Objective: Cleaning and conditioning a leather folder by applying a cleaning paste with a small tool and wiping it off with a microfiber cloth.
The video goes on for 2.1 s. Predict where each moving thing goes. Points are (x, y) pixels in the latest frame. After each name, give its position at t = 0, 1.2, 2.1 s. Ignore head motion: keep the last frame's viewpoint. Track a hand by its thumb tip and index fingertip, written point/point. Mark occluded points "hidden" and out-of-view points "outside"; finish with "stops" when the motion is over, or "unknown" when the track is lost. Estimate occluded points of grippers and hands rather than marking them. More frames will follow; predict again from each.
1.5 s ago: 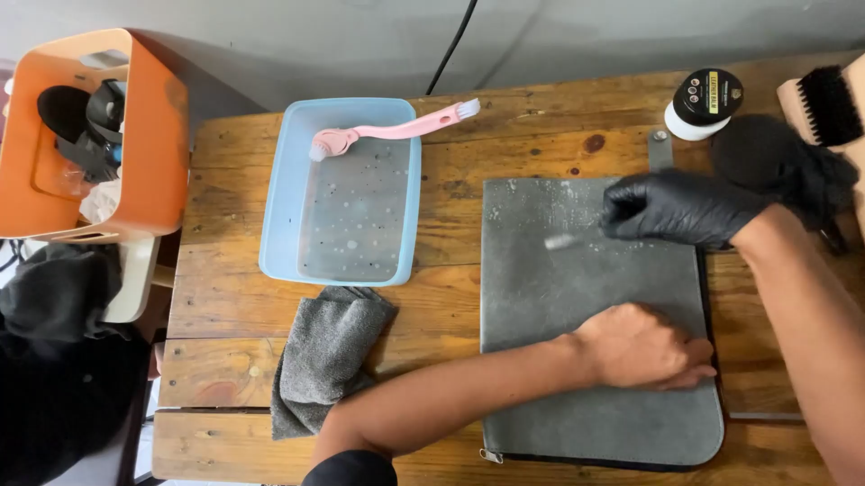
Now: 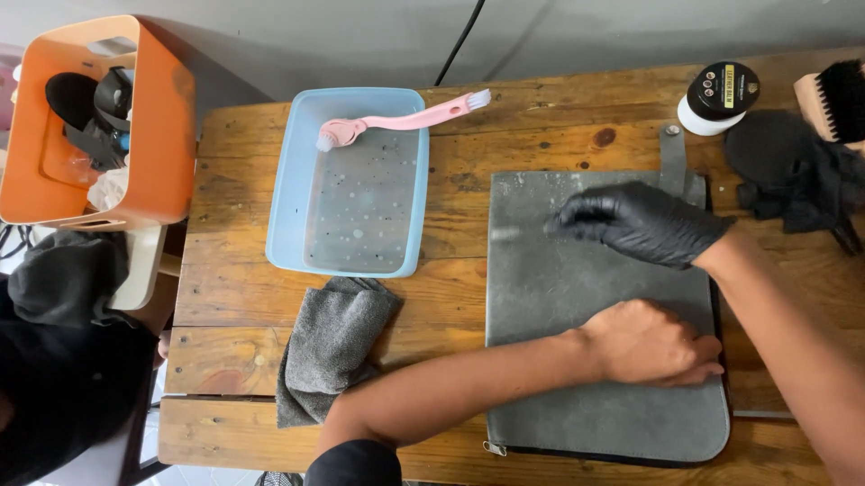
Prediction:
clear-handled toothbrush: (535, 229) (528, 222) (562, 210)
right hand: (565, 237)/(546, 230) (568, 224)/(546, 214) (589, 217)/(580, 215)

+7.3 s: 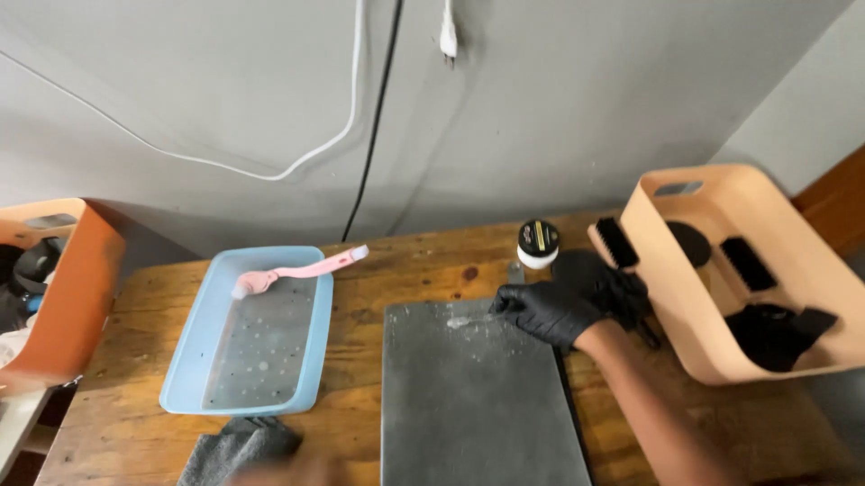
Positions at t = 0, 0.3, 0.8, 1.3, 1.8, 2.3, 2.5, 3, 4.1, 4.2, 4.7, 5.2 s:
clear-handled toothbrush: (480, 319) (481, 338) (334, 296) (280, 293) (498, 317) (489, 341) (483, 337) (480, 337) (476, 336) (470, 319) (479, 344) (464, 334)
left hand: (370, 463)/outside (413, 401)/(391, 376) (411, 424)/(370, 376) (412, 419)/(378, 359) (423, 420)/(372, 350) (430, 414)/(371, 341) (429, 415)/(371, 342) (426, 413)/(373, 342) (422, 414)/(375, 344) (420, 414)/(374, 344) (422, 414)/(373, 343) (426, 417)/(373, 337)
right hand: (503, 325)/(496, 323) (495, 333)/(496, 334) (364, 301)/(365, 303) (283, 293)/(280, 281) (511, 317)/(522, 318) (511, 348)/(506, 336) (504, 345)/(497, 335) (501, 341)/(498, 333) (493, 332)/(508, 332) (489, 332)/(496, 329) (497, 337)/(501, 331) (488, 337)/(491, 329)

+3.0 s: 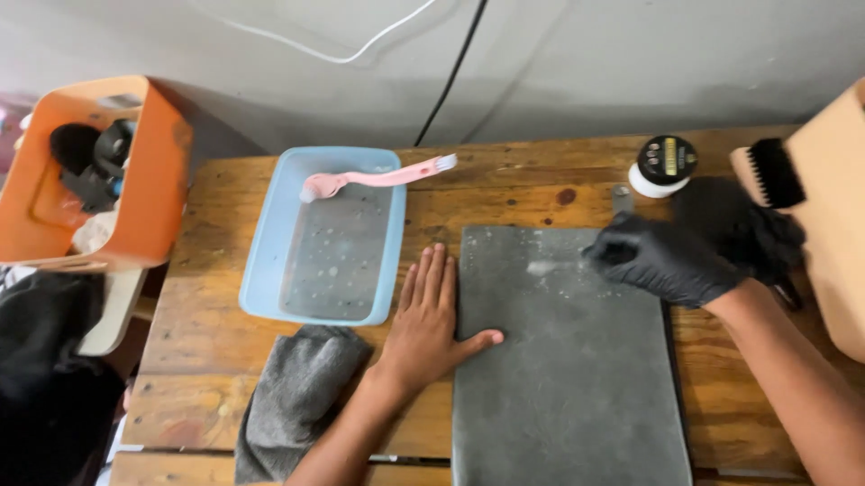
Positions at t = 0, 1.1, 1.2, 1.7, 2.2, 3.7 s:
clear-handled toothbrush: (569, 265) (565, 264) (561, 244) (566, 272) (549, 259) (630, 317)
right hand: (594, 273)/(591, 263) (587, 261)/(606, 263) (582, 260)/(591, 258) (590, 267)/(595, 260) (578, 265)/(583, 257) (643, 348)/(645, 321)

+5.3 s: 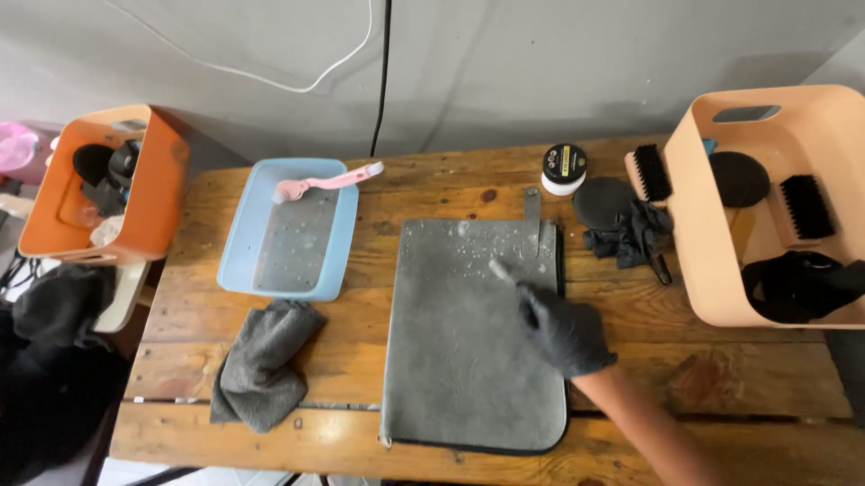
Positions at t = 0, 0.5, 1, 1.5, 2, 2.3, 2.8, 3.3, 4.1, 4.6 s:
clear-handled toothbrush: (514, 282) (506, 280) (496, 256) (455, 255) (438, 249) (432, 237) (442, 224) (428, 255) (445, 218) (460, 231)
right hand: (523, 299)/(523, 288) (516, 295)/(519, 290) (505, 275)/(509, 272) (467, 275)/(464, 259) (446, 253)/(445, 237) (437, 251)/(438, 232) (447, 235)/(449, 212) (428, 256)/(436, 233) (445, 237)/(459, 226) (470, 236)/(479, 228)

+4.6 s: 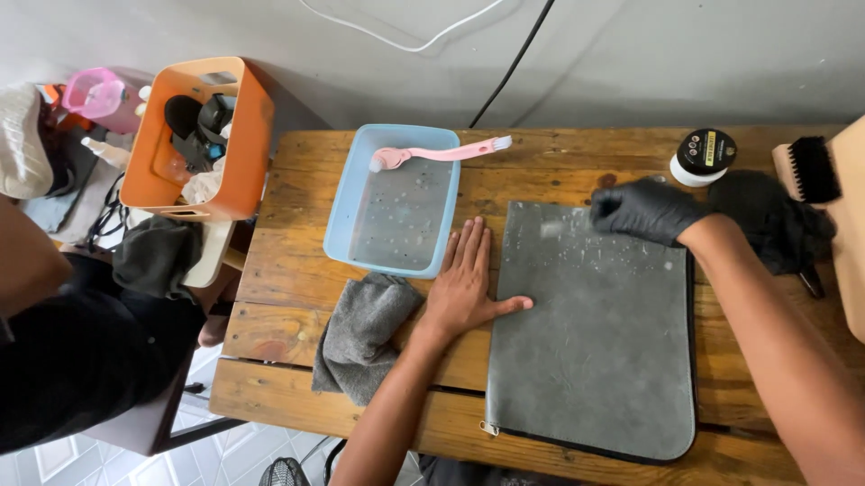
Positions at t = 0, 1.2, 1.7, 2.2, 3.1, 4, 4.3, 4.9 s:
clear-handled toothbrush: (578, 224) (615, 253) (660, 245) (677, 246) (724, 206) (692, 225) (727, 227) (701, 238)
gray microfiber cloth: (362, 336) (362, 336) (362, 336) (362, 336) (502, 340) (615, 243) (636, 238) (641, 240)
left hand: (530, 307)/(486, 228) (528, 305)/(484, 228) (526, 305)/(482, 230) (529, 305)/(482, 230) (500, 359)/(487, 302) (625, 262)/(641, 230) (650, 264)/(651, 229) (670, 268)/(666, 239)
right hand: (591, 231)/(601, 223) (635, 254)/(631, 241) (681, 253)/(675, 253) (703, 250)/(716, 256) (727, 227)/(714, 232) (667, 250)/(728, 211) (724, 251)/(726, 251) (671, 275)/(706, 266)

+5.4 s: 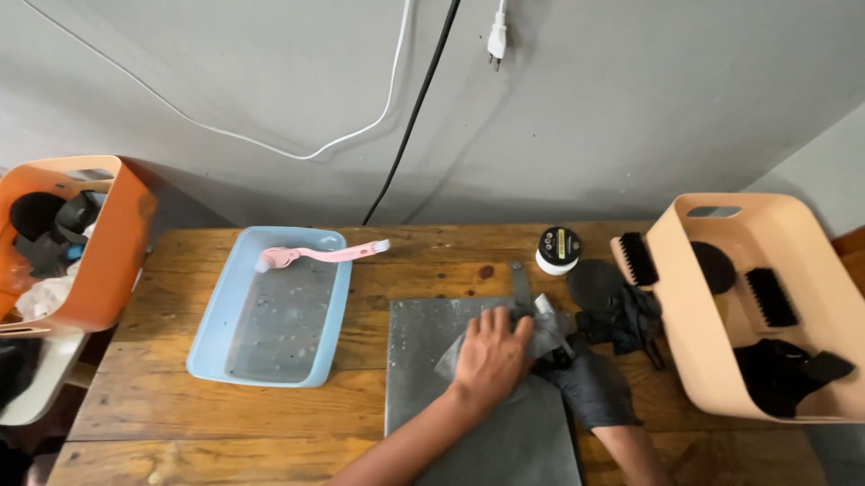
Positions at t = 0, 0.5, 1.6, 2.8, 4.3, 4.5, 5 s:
clear-handled toothbrush: (556, 328) (400, 276) (515, 259) (553, 301) (575, 332) (560, 328) (447, 352)
gray microfiber cloth: (503, 343) (391, 347) (391, 354) (338, 441) outside stops
gray leather zip folder: (477, 408) (477, 408) (477, 408) (477, 408) (522, 423) (548, 435) (502, 448)
left hand: (524, 355)/(519, 326) (410, 361)/(391, 338) (417, 362)/(394, 340) (357, 433)/(359, 418) outside outside/(475, 456) (411, 418)/(412, 420)
right hand: (536, 370)/(566, 358) (539, 368)/(557, 364) (510, 274)/(513, 292) (552, 314)/(551, 325) (586, 365)/(591, 348) (587, 358)/(584, 339) (475, 343)/(468, 338)

